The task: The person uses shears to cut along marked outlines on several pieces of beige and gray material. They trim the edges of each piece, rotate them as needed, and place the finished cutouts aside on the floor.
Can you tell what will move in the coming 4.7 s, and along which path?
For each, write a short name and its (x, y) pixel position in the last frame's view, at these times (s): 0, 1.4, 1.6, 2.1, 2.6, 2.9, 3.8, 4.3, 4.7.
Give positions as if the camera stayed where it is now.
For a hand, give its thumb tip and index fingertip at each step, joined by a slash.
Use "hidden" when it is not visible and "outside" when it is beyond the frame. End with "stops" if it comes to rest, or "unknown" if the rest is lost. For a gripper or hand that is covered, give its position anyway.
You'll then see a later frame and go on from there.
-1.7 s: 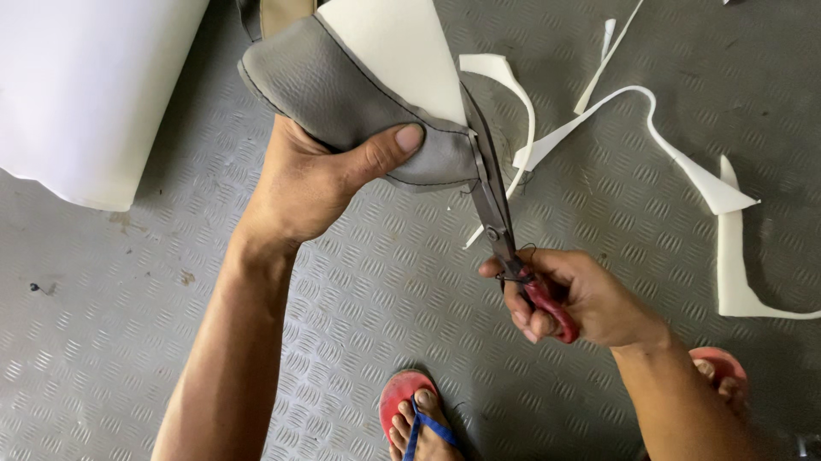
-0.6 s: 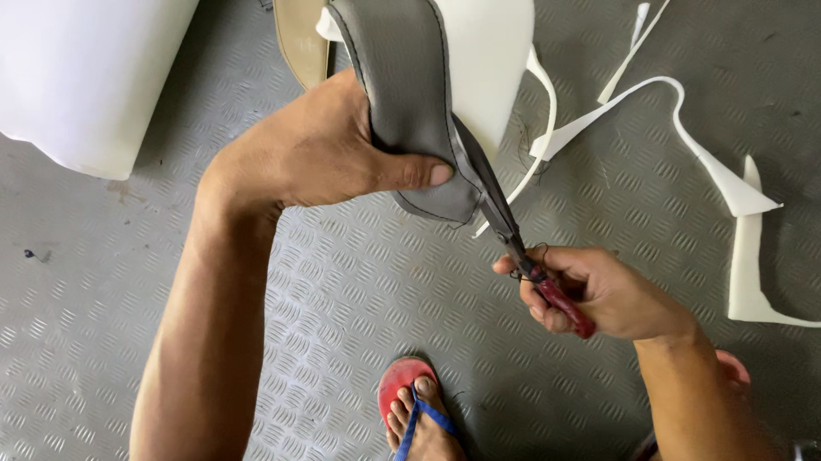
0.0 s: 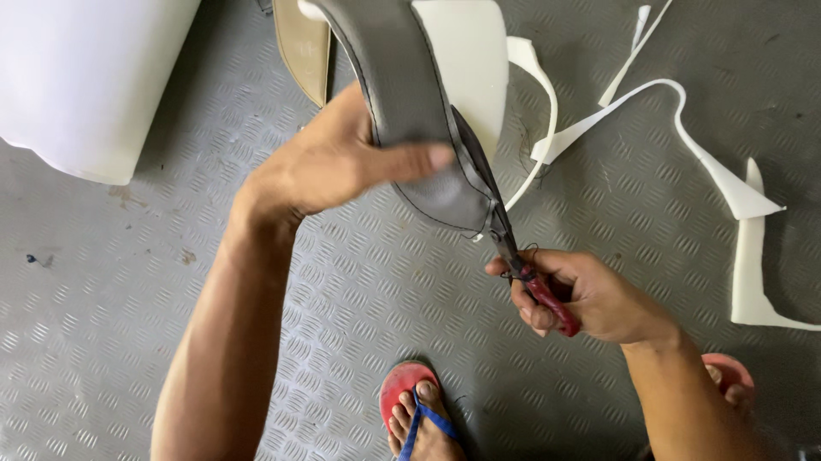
red-handled shears: (502, 230) (503, 215) (506, 214) (501, 199) (509, 200) (517, 206) (525, 208) (529, 201) (526, 194)
narrow curved gray leather piece: (408, 96) (429, 91) (440, 91) (448, 102) (463, 101) (462, 107) (486, 155) (493, 162) (497, 169)
left hand: (447, 164)/(455, 102) (477, 194)/(483, 147) (483, 194)/(489, 137) (450, 104)/(449, 51) (474, 145)/(445, 17) (479, 162)/(452, 53) (483, 201)/(481, 130) (499, 100)/(474, 60) (497, 117)/(472, 75)
right hand: (528, 316)/(491, 270) (512, 294)/(472, 264) (524, 316)/(481, 269) (509, 309)/(504, 302) (519, 296)/(506, 298) (556, 308)/(491, 280) (541, 302)/(483, 261) (549, 304)/(489, 271) (549, 290)/(495, 267)

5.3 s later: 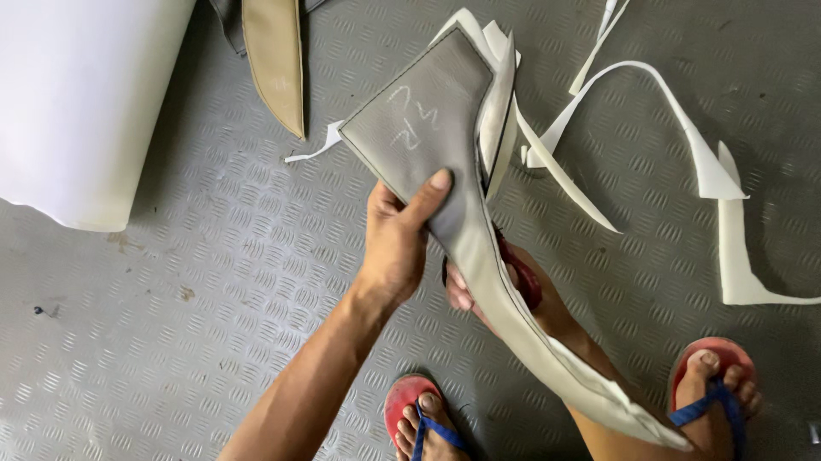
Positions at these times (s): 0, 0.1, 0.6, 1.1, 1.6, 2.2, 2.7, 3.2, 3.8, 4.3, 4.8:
red-handled shears: (489, 199) (485, 197) (481, 190) (491, 187) (499, 181) (495, 187) (472, 205) (475, 207) (471, 204) (481, 253) (494, 259)
narrow curved gray leather piece: (459, 218) (449, 217) (447, 199) (464, 225) (469, 226) (461, 225) (387, 192) (387, 200) (391, 191) (322, 172) (344, 213)
left hand: (441, 175)/(439, 159) (404, 159)/(428, 146) (423, 137)/(409, 118) (439, 163)/(426, 146) (441, 165)/(445, 163) (434, 171)/(434, 158) (380, 167)/(380, 139) (382, 176)/(382, 146) (385, 179)/(385, 147) (312, 194)/(324, 79) (332, 234)/(368, 123)
right hand: (504, 254)/(465, 259) (510, 268)/(466, 276) (515, 263)/(458, 262) (510, 250)/(465, 242) (530, 240)/(475, 222) (507, 256)/(459, 231) (529, 282)/(455, 251) (533, 279)/(458, 252) (502, 289)/(454, 259) (559, 321)/(471, 293) (584, 313)/(493, 296)

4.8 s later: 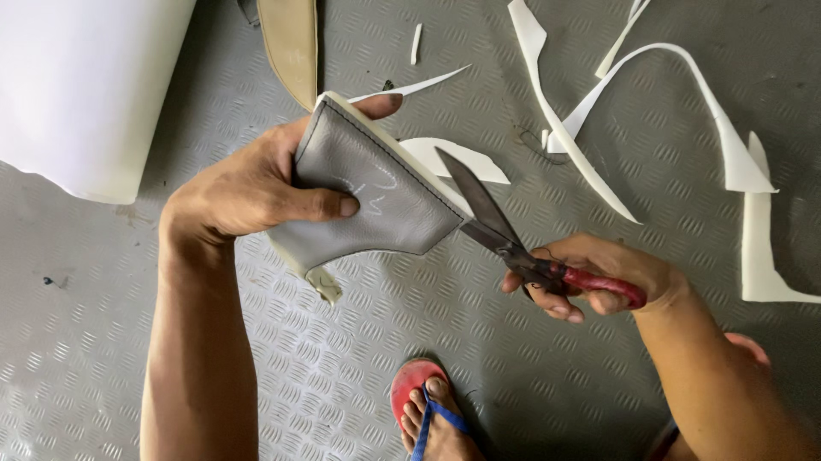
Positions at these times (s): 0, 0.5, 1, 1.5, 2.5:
red-handled shears: (511, 250) (511, 245) (509, 250) (511, 243) (477, 204)
narrow curved gray leather piece: (359, 199) (371, 207) (389, 224) (420, 244) (244, 135)
left hand: (347, 219)/(385, 107) (357, 219)/(388, 104) (375, 238)/(415, 117) (403, 260)/(439, 192) (215, 89)/(212, 70)
right hand: (605, 307)/(509, 288) (563, 311)/(509, 282) (568, 324)/(507, 291) (571, 302)/(514, 288) (489, 242)/(467, 241)

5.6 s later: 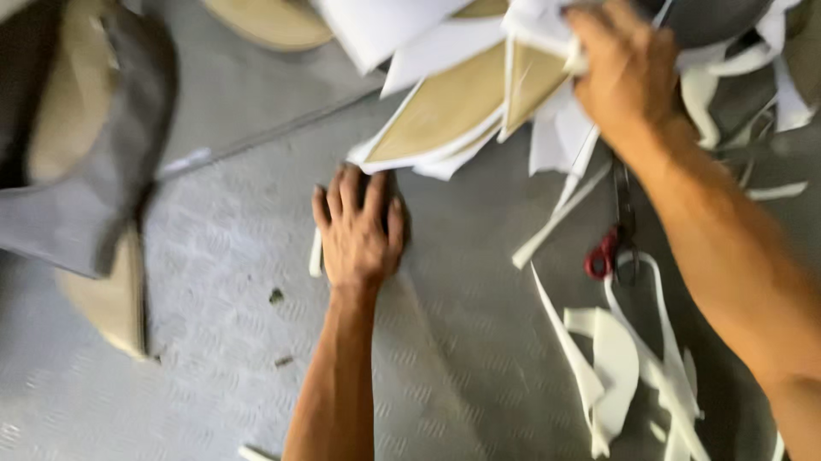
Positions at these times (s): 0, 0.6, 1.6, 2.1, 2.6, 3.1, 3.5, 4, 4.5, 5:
red-handled shears: (618, 230) (618, 230) (601, 312) (650, 312) (670, 344) (595, 402) (649, 348) (711, 372) (633, 433) outside
wide gray leather piece with white foam backing: hidden (610, 362) (614, 407) outside outside outside outside outside hidden outside
pile of gray and beige foam-backed pieces: (513, 64) outside outside stops
left hand: (393, 206)/(375, 173) outside (611, 341)/(629, 302) outside outside outside outside outside unknown
right hand: (573, 64)/(565, 13) (551, 459)/(518, 445) (647, 366)/(652, 340) (707, 393)/(708, 359) outside outside outside outside outside outside

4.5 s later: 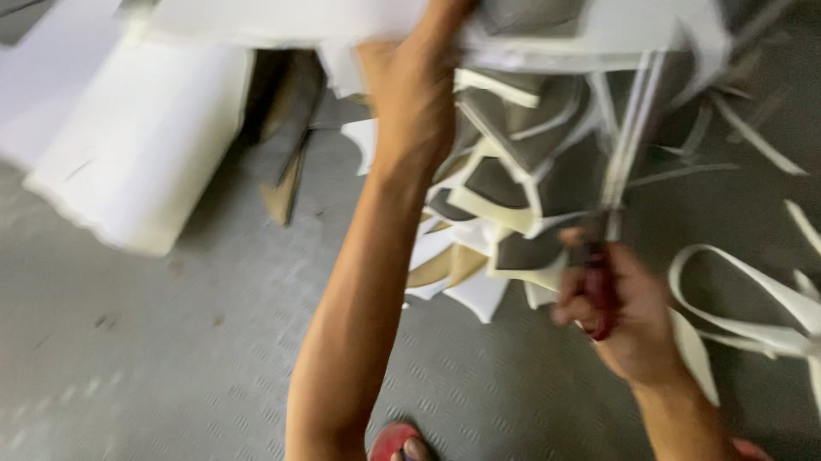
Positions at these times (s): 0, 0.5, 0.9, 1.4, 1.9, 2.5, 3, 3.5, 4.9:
red-handled shears: (605, 224) (620, 215) (627, 220) (664, 208) (704, 212) (707, 212) (735, 194) (664, 246) (629, 244)
wide gray leather piece with white foam backing: (500, 26) (516, 53) (543, 58) (565, 79) (585, 111) (598, 139) (563, 206) (520, 125) (515, 120)
left hand: (454, 4)/(462, 3) (505, 95)/(488, 75) (530, 102)/(513, 86) (548, 128)/(523, 97) (554, 169)/(540, 143) (554, 195)/(546, 169) (516, 241)/(528, 206) (454, 55)/(446, 41) (447, 45)/(445, 48)
right hand: (572, 306)/(573, 243) (569, 315)/(558, 241) (568, 320)/(568, 242) (604, 310)/(579, 232) (618, 294)/(592, 237) (620, 275)/(615, 223) (625, 280)/(647, 213) (627, 358)/(598, 261) (623, 363)/(580, 269)

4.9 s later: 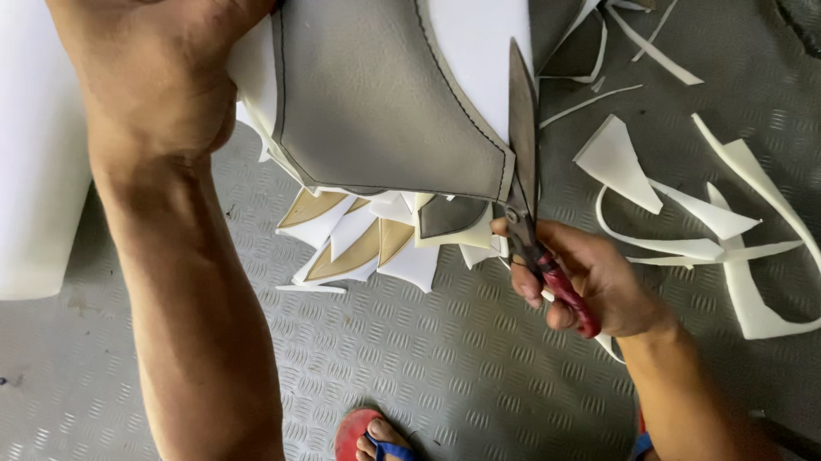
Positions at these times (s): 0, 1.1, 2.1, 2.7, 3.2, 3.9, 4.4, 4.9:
red-handled shears: (518, 218) (515, 226) (520, 190) (515, 181) (540, 171) (547, 156) (546, 153) (555, 157)
wide gray leather piece with white foam backing: (372, 83) (427, 100) (459, 109) (461, 108) (493, 110) (499, 153) (501, 170) (505, 179)
left hand: outside/(247, 5) (379, 42)/outside (429, 115)/(422, 61) (371, 94)/(395, 12) (473, 118)/(466, 60) (477, 176)/(474, 127) (482, 203)/(479, 156) (484, 211)/(480, 165)
right hand: (553, 325)/(499, 229) (543, 329)/(495, 262) (553, 279)/(477, 227) (555, 279)/(498, 218) (569, 270)/(504, 203) (567, 246)/(512, 195) (543, 233)/(505, 202) (548, 227)/(511, 195)

